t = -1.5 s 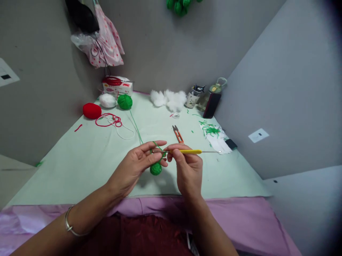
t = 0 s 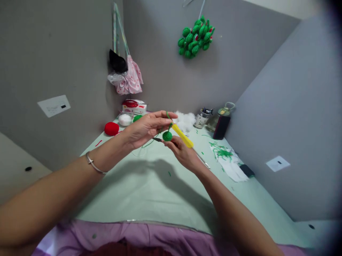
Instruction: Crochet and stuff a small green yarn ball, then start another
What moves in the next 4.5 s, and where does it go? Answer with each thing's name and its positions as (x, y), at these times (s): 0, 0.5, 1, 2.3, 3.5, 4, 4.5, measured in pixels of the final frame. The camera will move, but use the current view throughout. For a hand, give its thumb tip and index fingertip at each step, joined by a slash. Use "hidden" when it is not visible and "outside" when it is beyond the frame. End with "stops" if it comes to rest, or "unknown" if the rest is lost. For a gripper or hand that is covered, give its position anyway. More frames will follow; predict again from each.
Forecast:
yellow-handled crochet hook: (184, 138) (175, 135) (177, 144) (173, 150) (206, 143) (182, 154) (188, 151)
small green crocheted ball: (167, 136) (169, 139) (167, 150) (160, 150) (158, 158) (155, 153) hidden
orange thread snips: (164, 142) (170, 149) (165, 158) (158, 157) (171, 162) stops
left hand: (174, 120)/(176, 118) (163, 126)/(165, 123) (165, 135)/(167, 132) (164, 142)/(165, 138) (170, 156)/(166, 154) (169, 155)/(168, 156) (171, 156)/(167, 158)
right hand: (165, 141)/(167, 147) (167, 149)/(170, 154) (168, 154)/(170, 143) (158, 158)/(157, 162) (205, 140)/(199, 132) (170, 156)/(172, 161) (175, 154)/(173, 157)

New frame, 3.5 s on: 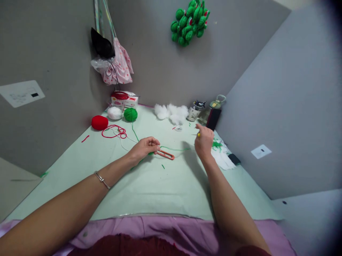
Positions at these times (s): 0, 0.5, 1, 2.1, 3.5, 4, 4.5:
yellow-handled crochet hook: (199, 134) (176, 146) (181, 143) (189, 140) (145, 145) (160, 143) (178, 140)
small green crocheted ball: (151, 152) (148, 147) hidden (153, 143) (184, 127) stops
left hand: (163, 149)/(160, 147) (163, 148)/(162, 149) (164, 149)/(161, 151) (160, 139)/(161, 145) (181, 186)/(183, 197) unknown
right hand: (198, 132)/(192, 124) (163, 148)/(165, 154) (169, 146)/(167, 150) (176, 144)/(173, 146) (141, 153)/(145, 151) unknown

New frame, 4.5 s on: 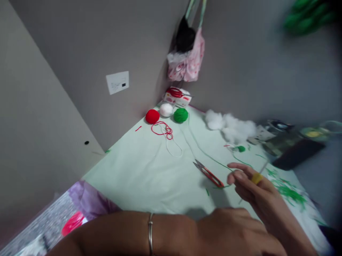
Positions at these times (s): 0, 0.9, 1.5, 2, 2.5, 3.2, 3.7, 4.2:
yellow-handled crochet hook: (257, 178) (335, 221) (306, 214) (284, 209) (297, 204) (306, 198) (288, 192) (283, 193)
large green yarn ball: (181, 115) (184, 117) (184, 115) (183, 113) (185, 114) (188, 116) stops
right hand: (234, 172)/(229, 167) (296, 214)/(278, 209) (275, 211)/(259, 207) (261, 207)/(246, 204) (271, 198)/(256, 194) (276, 192)/(263, 184) (260, 178)/(245, 176) (250, 181)/(238, 174)

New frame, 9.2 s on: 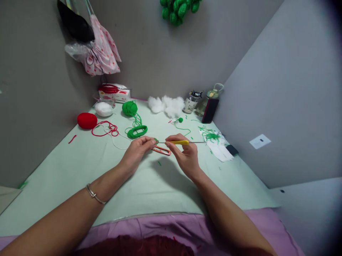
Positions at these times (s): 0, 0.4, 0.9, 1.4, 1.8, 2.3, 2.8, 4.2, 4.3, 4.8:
yellow-handled crochet hook: (181, 142) (174, 156) (184, 143) (185, 141) (183, 135) (190, 141) (200, 159) (206, 176) (206, 175) (202, 176)
left hand: (158, 140)/(156, 143) (161, 141)/(158, 146) (160, 142)/(161, 146) (161, 142)/(160, 147) (161, 142)/(161, 146) (168, 147)/(166, 151) (151, 126)/(155, 157) (175, 164)/(170, 147) (175, 167)/(172, 150) (178, 175)/(175, 154)
right hand: (166, 142)/(166, 143) (162, 148)/(158, 143) (171, 140)/(165, 140) (171, 139)/(166, 143) (176, 132)/(170, 139) (177, 142)/(171, 143) (187, 159)/(182, 162) (185, 169)/(180, 168) (185, 168)/(180, 168) (182, 169)/(176, 169)

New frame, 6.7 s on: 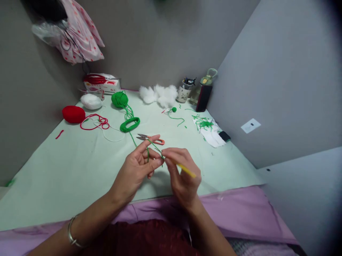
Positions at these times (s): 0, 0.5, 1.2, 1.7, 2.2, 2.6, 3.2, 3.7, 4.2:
yellow-handled crochet hook: (186, 170) (183, 174) (179, 186) (195, 160) (192, 159) (196, 176) (191, 171) (196, 157) (195, 174)
left hand: (166, 159)/(160, 136) (167, 161)/(162, 137) (166, 157)/(162, 138) (167, 156)/(166, 142) (168, 157)/(167, 142) (164, 155)/(164, 140) (169, 157)/(167, 144) stops
right hand: (167, 160)/(160, 155) (166, 158)/(161, 154) (167, 167)/(158, 160) (171, 157)/(164, 153) (176, 155)/(170, 155) (172, 164)/(164, 158) (169, 162)/(162, 156) (178, 154)/(172, 153) (174, 162)/(166, 157)

